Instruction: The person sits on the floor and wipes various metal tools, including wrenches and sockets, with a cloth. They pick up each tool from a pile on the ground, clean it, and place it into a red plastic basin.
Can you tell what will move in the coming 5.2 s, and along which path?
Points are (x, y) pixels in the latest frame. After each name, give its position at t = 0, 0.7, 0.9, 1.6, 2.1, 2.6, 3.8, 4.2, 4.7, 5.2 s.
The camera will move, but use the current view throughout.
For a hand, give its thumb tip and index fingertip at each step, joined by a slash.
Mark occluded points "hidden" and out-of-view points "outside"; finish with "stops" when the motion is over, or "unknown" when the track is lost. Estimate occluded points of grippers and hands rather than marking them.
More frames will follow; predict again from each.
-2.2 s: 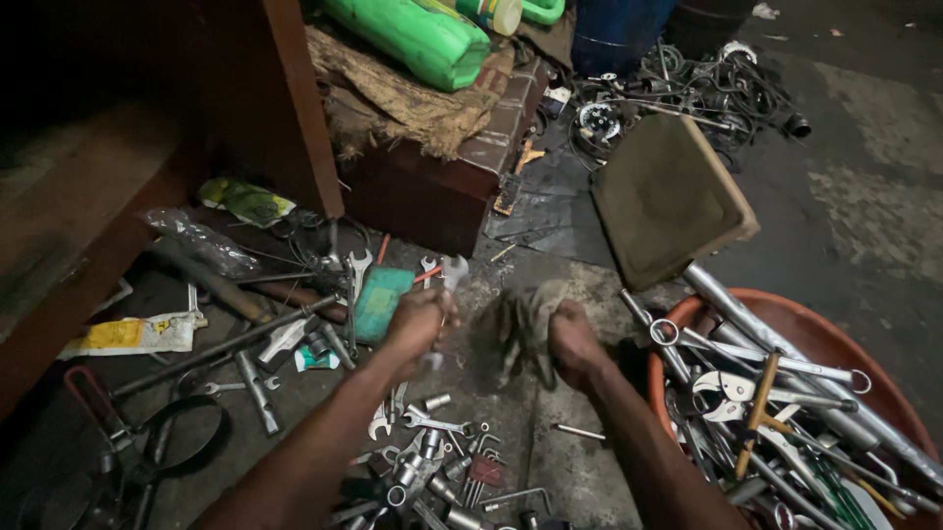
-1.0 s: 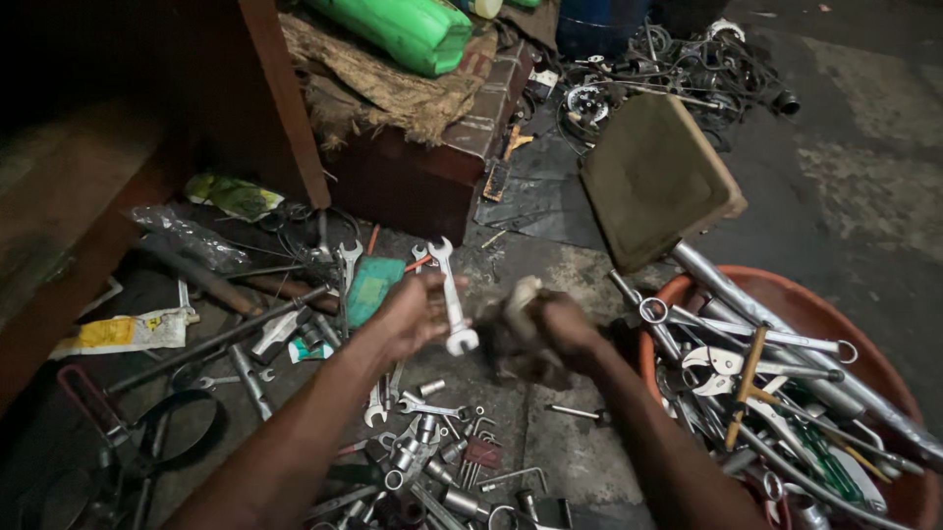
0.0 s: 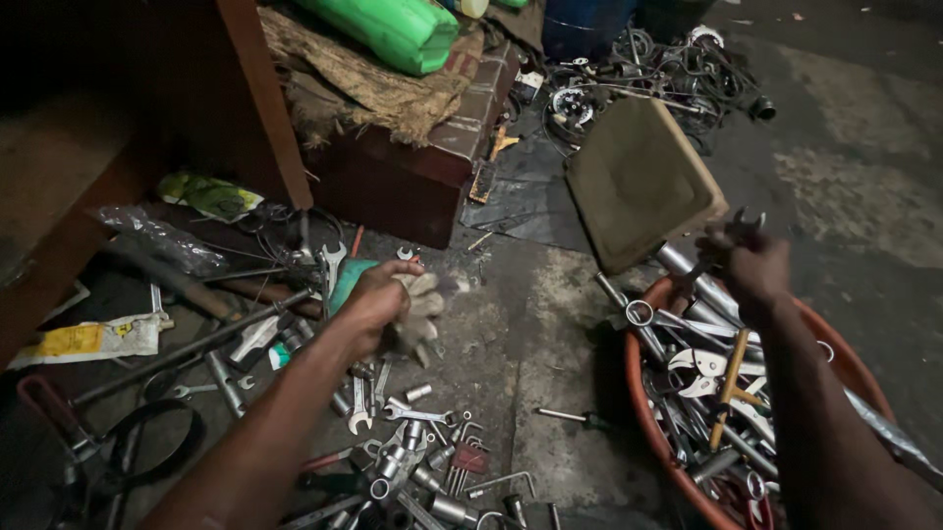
dirty beige cloth: (417, 315) (349, 282) (358, 293) (412, 339) (429, 333) (431, 334) (301, 304) (347, 327) (377, 322) (407, 310)
small chrome socket: (418, 392) (418, 392) (418, 375) (416, 317) (416, 321) hidden (403, 311) (429, 311) (464, 310) (454, 314)
left hand: (411, 292)/(428, 274) (361, 263)/(388, 249) (355, 287)/(385, 280) (399, 302)/(423, 303) (405, 311)/(430, 308) (428, 318)/(438, 305) (253, 292)/(273, 271) (314, 282)/(339, 273) (352, 279)/(375, 274) (408, 276)/(420, 280)
right hand: (716, 241)/(707, 233) (483, 362)/(463, 348) (431, 398)/(425, 384) (453, 286)/(460, 274) (497, 294)/(495, 300) (442, 311)/(448, 304) (415, 329)/(402, 303) (423, 332)/(424, 328) (478, 317)/(459, 298) (464, 314)/(452, 303)

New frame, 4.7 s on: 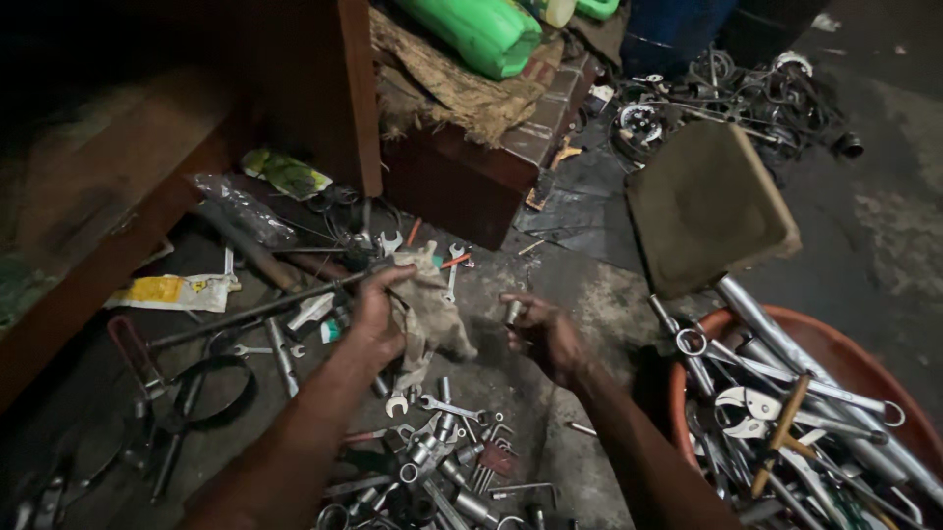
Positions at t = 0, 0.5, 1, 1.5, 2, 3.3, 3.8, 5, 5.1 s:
dirty beige cloth: (427, 312) (458, 304) (475, 292) (445, 286) (440, 304) (489, 308) (463, 280) (383, 273) (391, 287)
small chrome socket: (513, 312) (505, 314) (501, 325) (544, 315) (510, 306) (507, 328) hidden hidden hidden
left hand: (410, 268)/(430, 265) (465, 272)/(475, 277) (502, 310)/(500, 294) (446, 275)/(449, 260) (420, 263)/(453, 266) (484, 294)/(495, 293) (469, 269)/(470, 274) (293, 231)/(365, 233) (320, 245)/(373, 234)
right hand: (523, 321)/(506, 299) (512, 316)/(500, 304) (511, 314)/(506, 340) (547, 303)/(537, 320) (520, 318)/(506, 290) (508, 312)/(511, 343) (534, 295)/(534, 311) (481, 311)/(476, 292) (449, 313)/(448, 289)

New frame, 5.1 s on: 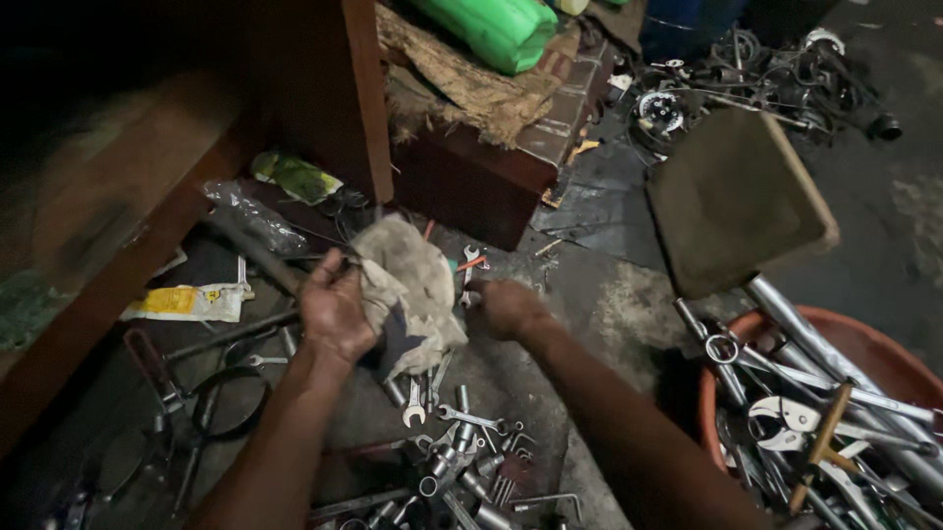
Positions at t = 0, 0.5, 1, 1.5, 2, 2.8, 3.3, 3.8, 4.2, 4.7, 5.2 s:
dirty beige cloth: (408, 294) (394, 289) (459, 338) (497, 310) (488, 305) (468, 316) (494, 313) (480, 326) (474, 334) (459, 320) (456, 343)
small open-ended wrench: (469, 275) (481, 294) (515, 282) (535, 312) (557, 344) (578, 340) (514, 355) (499, 324) (490, 340) (485, 356) (505, 337)
left hand: (335, 253)/(389, 240) (370, 287)/(424, 293) (451, 286)/(477, 306) (471, 291)/(479, 286) (481, 295)/(482, 292) (456, 282)/(483, 308) (510, 318)/(509, 301) (463, 287)/(495, 289) (459, 297)/(473, 296) (437, 283)/(442, 290) (453, 296)/(470, 307)
right hand: (467, 318)/(466, 293) (486, 328)/(501, 320) (531, 297)/(515, 307) (500, 329)/(497, 342) (534, 335)/(533, 354) (561, 266)/(559, 284) (536, 332)/(519, 302) (516, 344)/(520, 311) (505, 348)/(508, 344) (514, 347)/(496, 349) (555, 324)/(538, 327)

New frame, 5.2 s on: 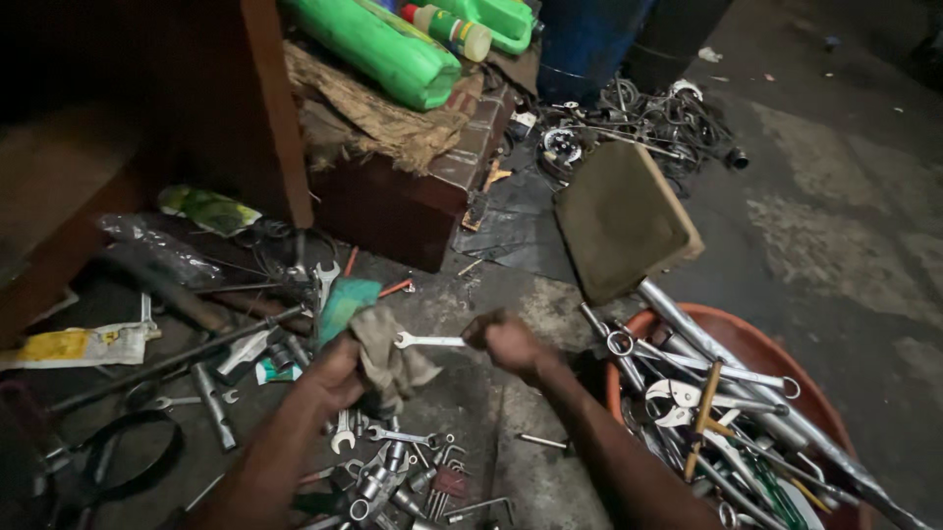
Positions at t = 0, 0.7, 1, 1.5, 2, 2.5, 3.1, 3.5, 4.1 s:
dirty beige cloth: (387, 358) (387, 323) (376, 325) (380, 340) (380, 333) (404, 348) (424, 356) (424, 333) (435, 358)
chrome combination wrench: (402, 436) (402, 436) (402, 436) (402, 436) (444, 325) (451, 305) (461, 279) (468, 283) (446, 285)
left hand: (382, 312)/(400, 322) (338, 291)/(382, 283) (333, 293)/(375, 286) (336, 299)/(377, 293) (348, 306)/(384, 311) (411, 313)/(420, 319) (414, 324)/(438, 337) (442, 332)/(445, 324) (435, 319)/(444, 327)
right hand: (482, 333)/(467, 338) (653, 320)/(673, 309) (618, 292)/(627, 296) (436, 451)/(428, 434) (463, 352)/(461, 351) (430, 345)/(424, 348) (484, 295)/(472, 287) (477, 293)/(473, 276) (456, 305)/(455, 283)

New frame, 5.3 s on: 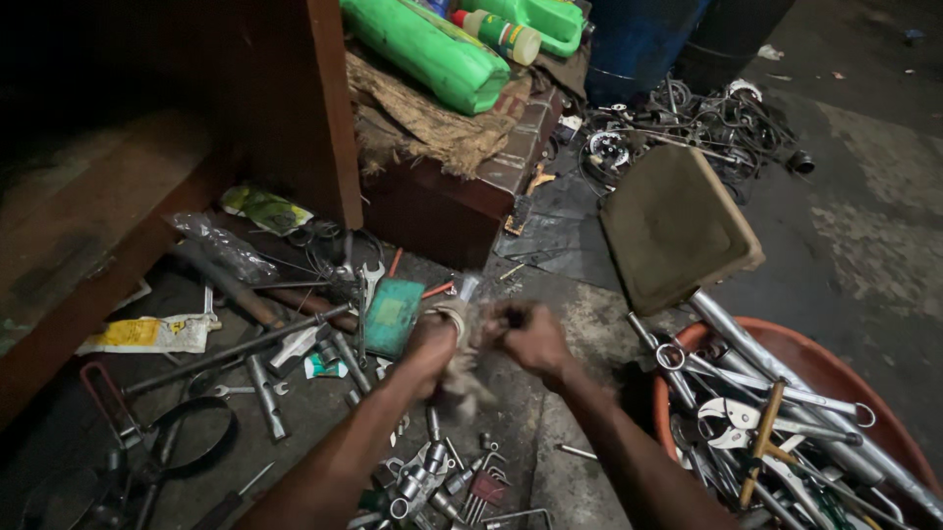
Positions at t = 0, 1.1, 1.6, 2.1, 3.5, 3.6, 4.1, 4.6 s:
dirty beige cloth: (460, 353) (457, 340) (445, 331) (419, 339) (432, 340) (426, 341) (425, 327) (454, 353)
chrome combination wrench: (466, 294) (588, 249) hidden hidden hidden hidden hidden hidden
green-handled nut driver: (588, 453) (588, 453) (588, 453) (606, 452) (455, 349) (449, 353) (474, 356) (464, 283)
left hand: (455, 324)/(462, 337) (438, 268)/(453, 296) (393, 284)/(428, 291) (371, 288)/(410, 287) (403, 289)/(418, 293) (398, 287)/(419, 285) (374, 284)/(389, 291) (436, 305)/(463, 313)
right hand: (486, 330)/(486, 322) (594, 258)/(591, 248) (658, 313)/(650, 285) (563, 445)/(562, 427) (458, 366)/(481, 353) (455, 372)/(475, 357) (495, 347)/(492, 380) (478, 338)/(479, 353)

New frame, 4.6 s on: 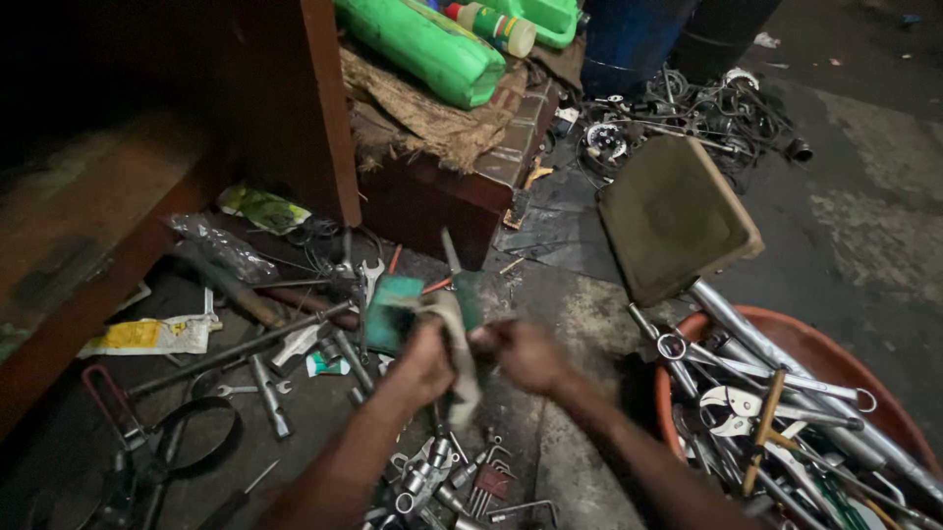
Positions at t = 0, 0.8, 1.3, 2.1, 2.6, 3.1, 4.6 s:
dirty beige cloth: (454, 350) (477, 388) (477, 385) (432, 334) (371, 332) (379, 338) (462, 356)
green-handled nut driver: (460, 280) (500, 322) (531, 293) (689, 331) stops
long chrome socket: (438, 417) (438, 417) (438, 417) (438, 417) (438, 417) (459, 354) hidden
left hand: (435, 302)/(462, 309) (495, 360)/(485, 356) (501, 321)/(512, 343) (386, 274)/(437, 284) (317, 272)/(365, 269) (335, 285)/(382, 290) (459, 331)/(472, 325)
right hand: (477, 334)/(478, 349) (506, 291)/(493, 310) (563, 257)/(547, 268) (703, 283)/(696, 291) (487, 364)/(483, 347) (451, 367)/(459, 346) (484, 339)/(477, 317)

